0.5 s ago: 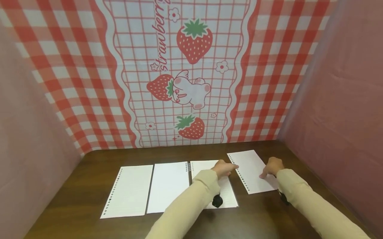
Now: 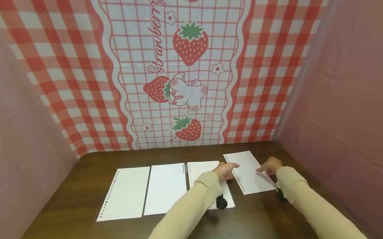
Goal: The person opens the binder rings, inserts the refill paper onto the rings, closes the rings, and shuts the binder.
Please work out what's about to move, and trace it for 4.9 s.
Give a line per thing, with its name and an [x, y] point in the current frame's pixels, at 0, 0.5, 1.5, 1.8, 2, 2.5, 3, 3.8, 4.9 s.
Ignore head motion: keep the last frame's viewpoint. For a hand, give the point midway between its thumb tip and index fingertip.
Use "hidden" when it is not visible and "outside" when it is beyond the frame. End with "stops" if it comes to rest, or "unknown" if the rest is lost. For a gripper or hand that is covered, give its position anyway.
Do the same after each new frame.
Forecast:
white hole-punched refill sheet: [249, 172] [248, 172] [247, 170] [245, 170] [241, 172] [233, 173] [223, 172] [210, 178] [207, 179]
left hand: [237, 166] [239, 166] [233, 172] [230, 172] [228, 171] [219, 171] [209, 171] [196, 177] [192, 182]
right hand: [264, 169] [264, 170] [263, 169] [259, 169] [256, 169] [248, 168] [240, 168] [228, 171] [224, 171]

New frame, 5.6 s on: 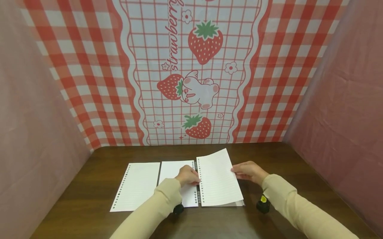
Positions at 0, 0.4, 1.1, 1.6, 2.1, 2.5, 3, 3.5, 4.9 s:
white hole-punched refill sheet: [217, 178] [217, 177] [218, 180] [218, 181] [219, 182] [211, 183] stops
left hand: [203, 180] [202, 179] [203, 181] [202, 181] [202, 179] [195, 176] [168, 174] [140, 176] [129, 176]
right hand: [234, 169] [234, 169] [232, 172] [235, 174] [236, 172] [226, 171] [204, 171] [181, 171] [162, 172]

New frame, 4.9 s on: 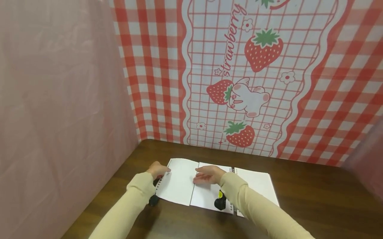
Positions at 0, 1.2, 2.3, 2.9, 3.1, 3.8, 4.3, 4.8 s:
white hole-punched refill sheet: [178, 181] [179, 173] [211, 176] [236, 180] [239, 180] [253, 186] [257, 189] [256, 192]
left hand: [170, 170] [168, 170] [200, 172] [222, 176] [226, 177] [238, 181] [242, 184] [241, 185]
right hand: [200, 172] [198, 174] [230, 175] [254, 178] [258, 180] [272, 186] [277, 187] [275, 189]

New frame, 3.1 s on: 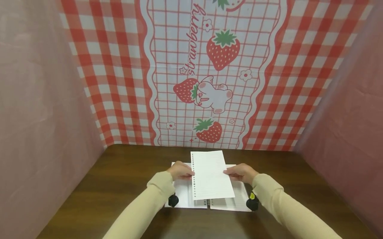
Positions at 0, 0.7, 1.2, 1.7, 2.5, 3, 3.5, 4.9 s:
white hole-punched refill sheet: [211, 175] [223, 179] [227, 181] [227, 183] stops
left hand: [198, 173] [210, 176] [213, 178] [212, 179] [209, 178] [209, 177] [204, 169] [204, 166]
right hand: [227, 172] [239, 176] [244, 176] [242, 178] [243, 179] [244, 176] [226, 170] [212, 166]

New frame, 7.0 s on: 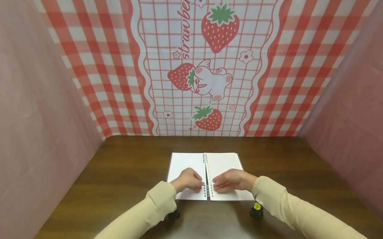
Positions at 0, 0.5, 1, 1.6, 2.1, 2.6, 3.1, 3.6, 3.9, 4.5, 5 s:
ring binder with purple lettered cover: [206, 176] [207, 177] [207, 177] [206, 177] [208, 178] [207, 176] [209, 175] [214, 174] [222, 175] [231, 173] [231, 178]
left hand: [207, 183] [210, 188] [211, 188] [211, 188] [209, 184] [204, 191] [194, 184] [196, 159] [215, 162] [235, 176] [228, 177]
right hand: [217, 181] [216, 187] [215, 188] [215, 187] [221, 183] [217, 193] [220, 194] [214, 177] [218, 152] [244, 159] [244, 166]

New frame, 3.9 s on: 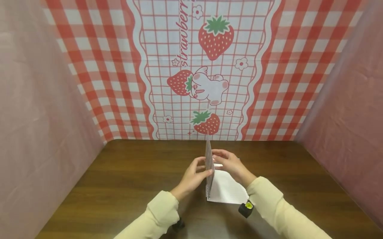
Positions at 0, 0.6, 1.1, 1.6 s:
ring binder with purple lettered cover: [218, 176] [228, 175] [228, 180] [226, 179]
left hand: [212, 164] [232, 178] [225, 179] [199, 159]
right hand: [215, 154] [241, 162] [241, 168] [218, 159]

